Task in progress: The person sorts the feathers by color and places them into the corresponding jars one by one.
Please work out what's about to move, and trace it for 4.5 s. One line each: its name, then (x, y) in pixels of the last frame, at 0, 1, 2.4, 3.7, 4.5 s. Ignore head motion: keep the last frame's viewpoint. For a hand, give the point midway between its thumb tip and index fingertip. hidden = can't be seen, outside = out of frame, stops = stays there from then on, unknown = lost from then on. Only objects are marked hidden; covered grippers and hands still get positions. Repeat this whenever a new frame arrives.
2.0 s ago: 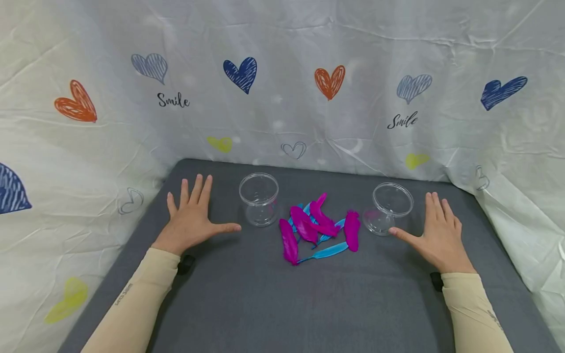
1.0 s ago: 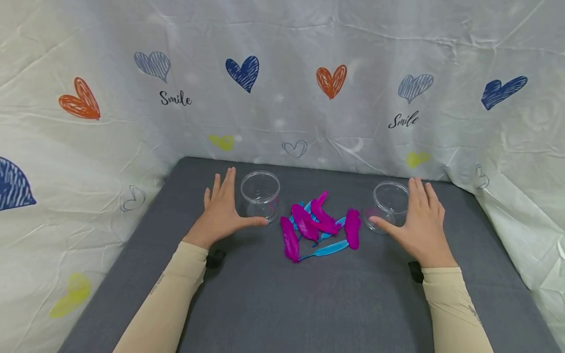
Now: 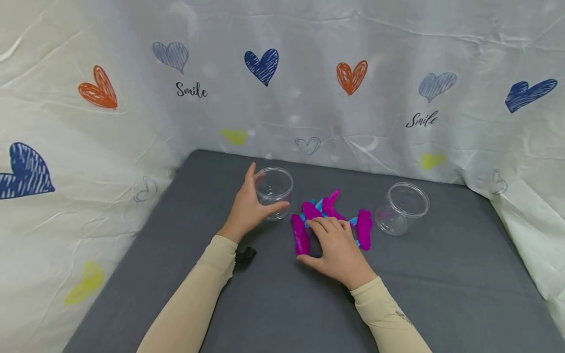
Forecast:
magenta feather: (300, 235) (300, 236) (338, 227) (277, 187) (274, 200)
right hand: (286, 237) (289, 256) (309, 226) (273, 191) (266, 192)

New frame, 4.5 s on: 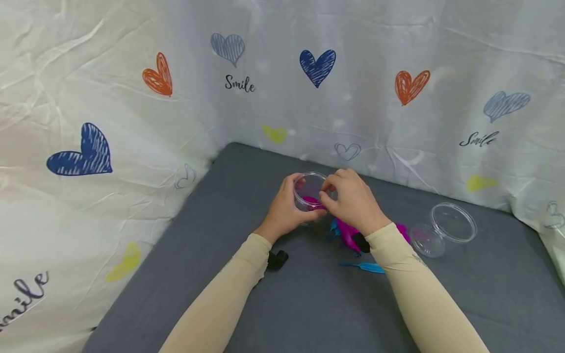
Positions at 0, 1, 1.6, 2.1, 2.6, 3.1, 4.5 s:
magenta feather: hidden hidden (359, 229) (359, 229) (358, 224) (351, 216) (306, 181)
right hand: (305, 194) (335, 221) (336, 230) (338, 231) (333, 223) (322, 208) (285, 176)

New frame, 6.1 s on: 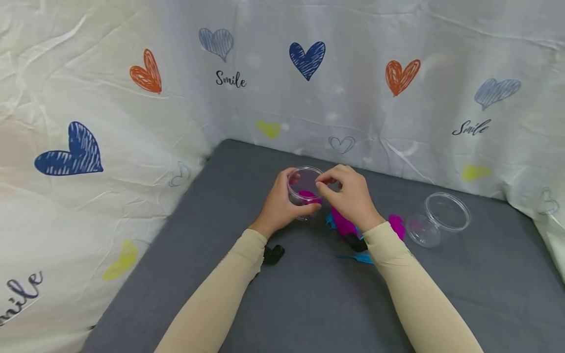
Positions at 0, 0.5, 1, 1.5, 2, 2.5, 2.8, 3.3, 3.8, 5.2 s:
magenta feather: (343, 223) (343, 223) (343, 223) (346, 223) (347, 221) (343, 222) (344, 217) (351, 199) (337, 180) (304, 192)
right hand: (299, 184) (329, 216) (339, 244) (340, 246) (341, 244) (343, 240) (343, 235) (353, 221) (341, 200) (302, 193)

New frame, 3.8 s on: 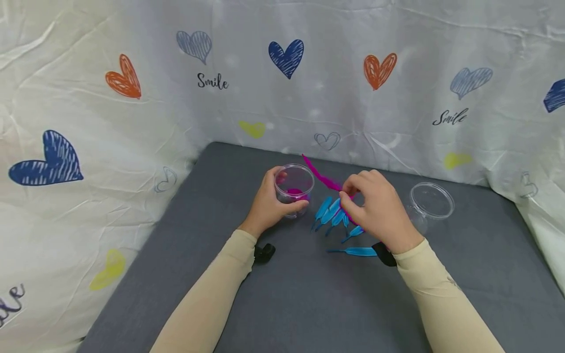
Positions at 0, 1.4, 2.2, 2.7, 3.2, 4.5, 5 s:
magenta feather: (321, 176) (292, 190) (294, 194) (294, 194) (294, 194) hidden hidden
right hand: (326, 196) (288, 190) (308, 196) (321, 203) (322, 208) (319, 209) (315, 207)

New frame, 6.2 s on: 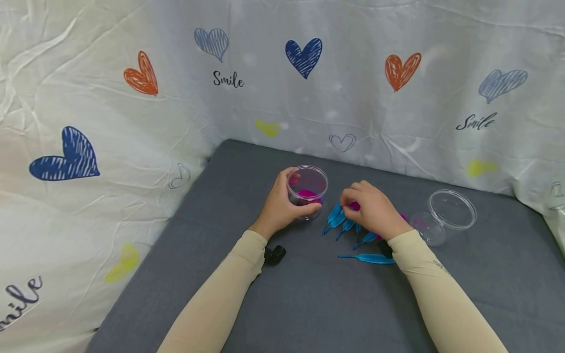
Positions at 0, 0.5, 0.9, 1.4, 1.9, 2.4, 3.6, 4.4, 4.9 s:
magenta feather: (354, 206) (353, 194) (341, 188) (314, 179) (313, 186) (308, 196) (308, 196) hidden hidden
right hand: (326, 207) (323, 191) (318, 178) (291, 167) (289, 172) (293, 176) (345, 210) (362, 230) (364, 231)

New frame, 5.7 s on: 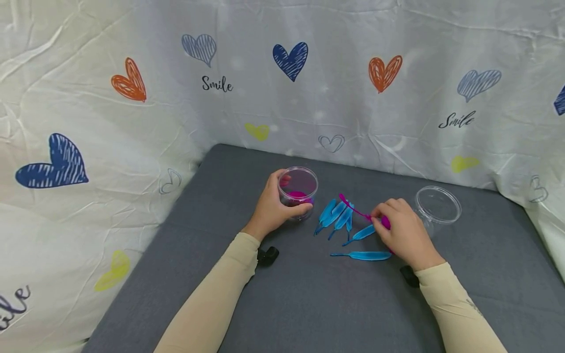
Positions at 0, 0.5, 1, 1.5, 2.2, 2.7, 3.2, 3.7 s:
magenta feather: (354, 208) (345, 194) (320, 176) (304, 182) (296, 194) stops
right hand: (354, 218) (348, 198) (325, 181) (307, 184) (289, 192) (299, 192) (318, 204) (355, 231)

